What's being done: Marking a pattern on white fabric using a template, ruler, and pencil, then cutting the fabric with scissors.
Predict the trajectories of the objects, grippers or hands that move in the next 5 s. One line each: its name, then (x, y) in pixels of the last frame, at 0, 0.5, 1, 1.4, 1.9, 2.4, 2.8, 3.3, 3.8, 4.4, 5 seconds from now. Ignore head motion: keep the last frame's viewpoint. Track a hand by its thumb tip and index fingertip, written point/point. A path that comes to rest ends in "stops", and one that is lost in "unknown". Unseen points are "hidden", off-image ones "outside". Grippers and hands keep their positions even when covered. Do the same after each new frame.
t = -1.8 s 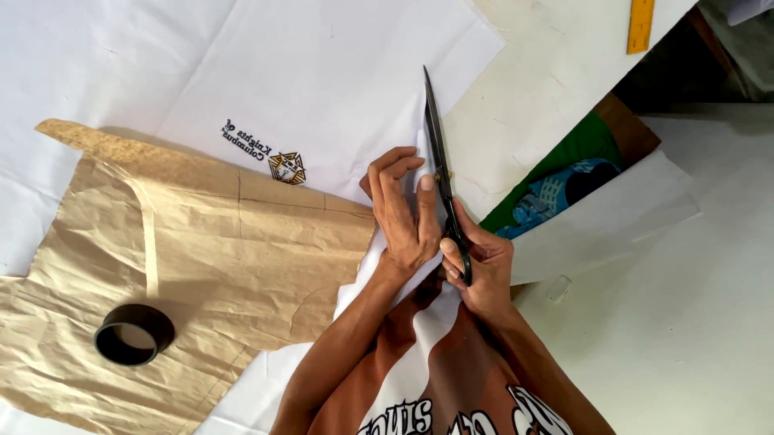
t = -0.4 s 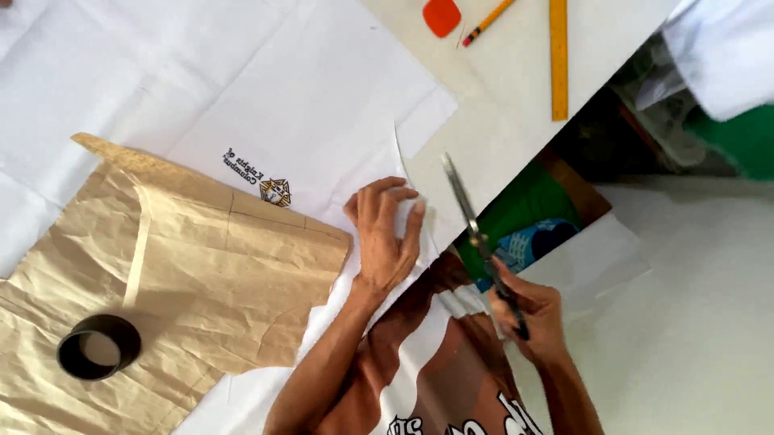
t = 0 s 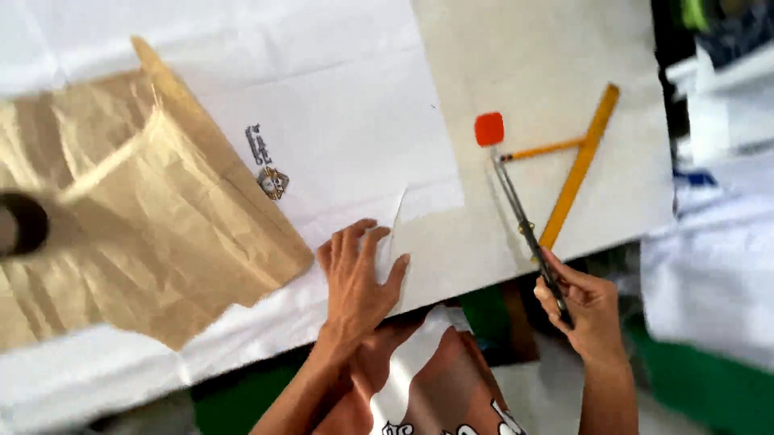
black tailor's scissors: (527, 232) (553, 163) (537, 132) (531, 135) (534, 134) (526, 132) (525, 132) (519, 128) (513, 123) (510, 119) (506, 115)
left hand: (405, 258)/(386, 232) (452, 237)/(445, 230) (484, 214)/(463, 203) (476, 213)/(463, 204) stops
right hand: (569, 288)/(546, 248) (611, 182)/(573, 160) (597, 130)/(554, 123) (594, 134)/(549, 126) (595, 134)/(552, 123) (587, 132)/(542, 121) (589, 131)/(542, 120) (584, 123)/(538, 115) (577, 116)/(531, 110) (575, 107)/(522, 105) (572, 100)/(518, 98)

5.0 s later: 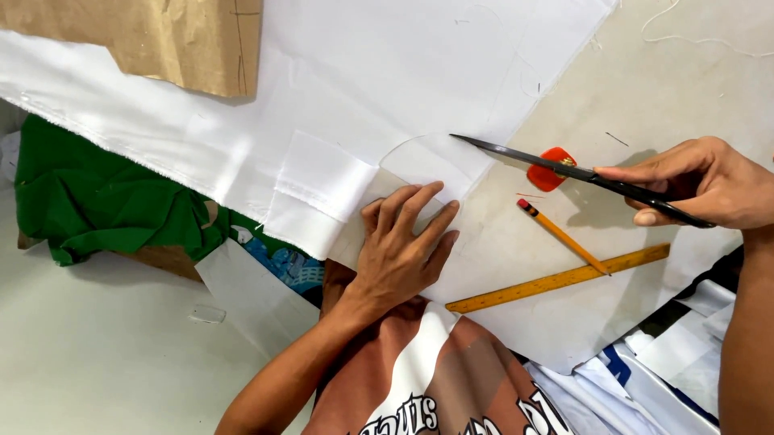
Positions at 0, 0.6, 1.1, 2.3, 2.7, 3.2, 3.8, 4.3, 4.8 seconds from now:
black tailor's scissors: (574, 173) (574, 162) (575, 154) (580, 136) (577, 132) (578, 127) (554, 205) (529, 256) (467, 264)
rounded white fabric scrap: (435, 161) (435, 161) (435, 161) (435, 161) (435, 161) (435, 161) (443, 250) (240, 291) hidden
left hand: (452, 224)/(454, 208) (450, 224)/(452, 207) (451, 224)/(453, 208) (453, 223)/(456, 207) (454, 224)/(458, 207) (454, 225)/(461, 206) (436, 266)/(445, 266) (295, 332)/(289, 305) (402, 117)/(414, 112)
right hand: (639, 226)/(602, 171) (642, 215)/(601, 157) (645, 201)/(604, 149) (664, 178)/(608, 124) (666, 172)/(611, 126) (664, 173)/(604, 120) (605, 265)/(576, 210) (543, 321)/(542, 261) (444, 324)/(469, 289)

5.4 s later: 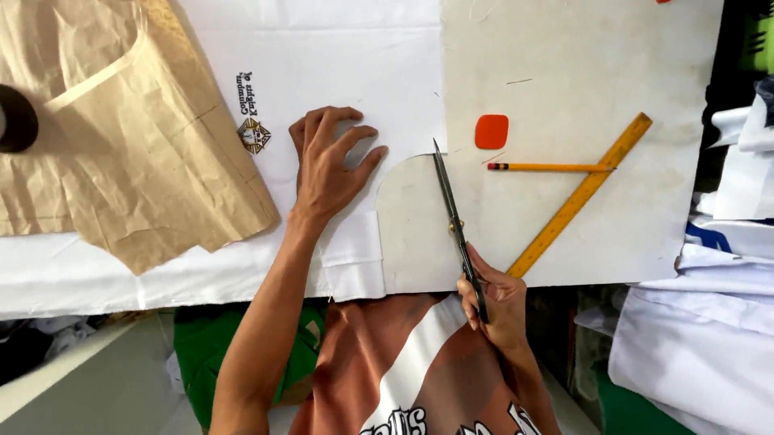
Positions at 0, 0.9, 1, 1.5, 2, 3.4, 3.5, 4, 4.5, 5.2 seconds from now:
black tailor's scissors: (458, 230) (459, 221) (458, 221) (461, 222) (460, 208) (454, 184) (454, 184) (449, 172) (450, 175) (447, 167)
right hand: (459, 285)/(468, 249) (457, 275)/(467, 238) (458, 277)/(468, 240) (461, 280)/(472, 240) (463, 266)/(470, 229) (459, 241)/(466, 206) (457, 243)/(466, 206) (453, 230)/(462, 195) (453, 234)/(462, 198) (450, 222)/(461, 186)

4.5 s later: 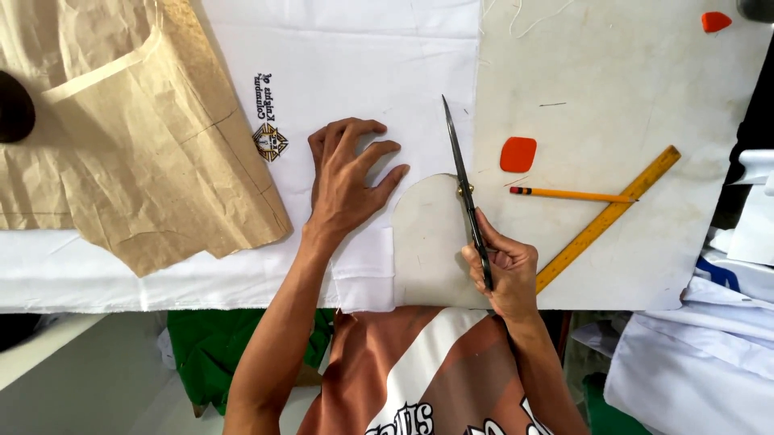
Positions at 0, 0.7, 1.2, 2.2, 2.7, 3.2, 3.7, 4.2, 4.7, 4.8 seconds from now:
black tailor's scissors: (467, 193) (466, 186) (464, 170) (462, 157) (460, 157) (461, 146) (461, 141) (459, 133) stops
right hand: (466, 254)/(478, 218) (465, 243)/(478, 206) (462, 224)/(473, 189) (461, 216)/(472, 181) (460, 217)/(472, 180) (464, 205)/(474, 170) (462, 200)/(472, 166) (459, 191)/(468, 155) stops

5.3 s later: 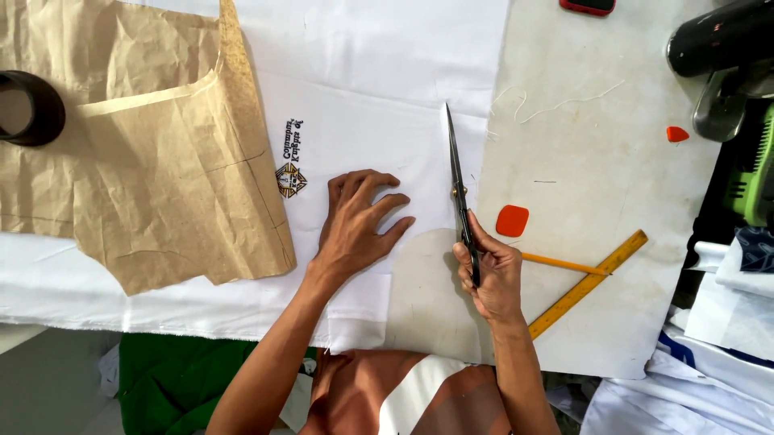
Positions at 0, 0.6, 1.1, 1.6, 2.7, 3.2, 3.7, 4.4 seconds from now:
black tailor's scissors: (461, 195) (598, 186) (617, 138) (586, 121) (578, 123) (571, 122) (565, 117) (558, 116)
left hand: (409, 218)/(406, 203) (512, 321)/(520, 271) (526, 262)/(504, 230) (462, 175)/(462, 168) stops
right hand: (455, 248)/(467, 216) (635, 227)/(620, 193) (673, 169)/(629, 135) (647, 147)/(602, 112) (636, 152)/(594, 113) (628, 149)/(589, 109) (621, 144)/(581, 105) (615, 143)/(575, 106)

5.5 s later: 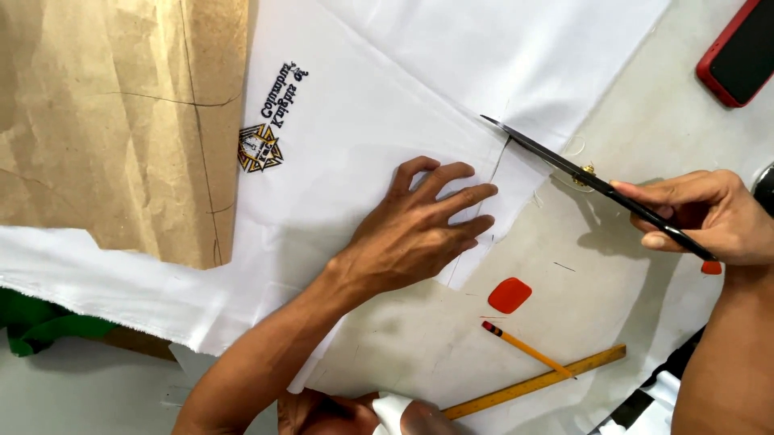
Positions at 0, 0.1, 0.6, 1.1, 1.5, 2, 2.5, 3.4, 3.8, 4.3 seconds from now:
black tailor's scissors: (595, 182) (594, 181) (589, 175) (588, 175) (577, 169) (569, 161) (573, 174) (612, 336) (540, 352) (487, 373)
narrow white fabric strip: (503, 205) (503, 205) (503, 205) (503, 205) (503, 205) (503, 205) (501, 208) outside hidden hidden
left hand: (479, 231)/(478, 226) (478, 229)/(477, 226) (476, 229)/(477, 226) (477, 231)/(479, 226) (479, 230)/(476, 226) (478, 224)/(473, 225) (474, 237)/(479, 229) outside outside outside
right hand: (643, 246)/(619, 183) (643, 247)/(620, 183) (641, 239)/(613, 175) (639, 239)/(613, 175) (625, 233)/(602, 173) (622, 227)/(596, 163) (619, 244)/(598, 182) (589, 381)/(613, 347) (515, 406)/(542, 358) (447, 414)/(476, 368)

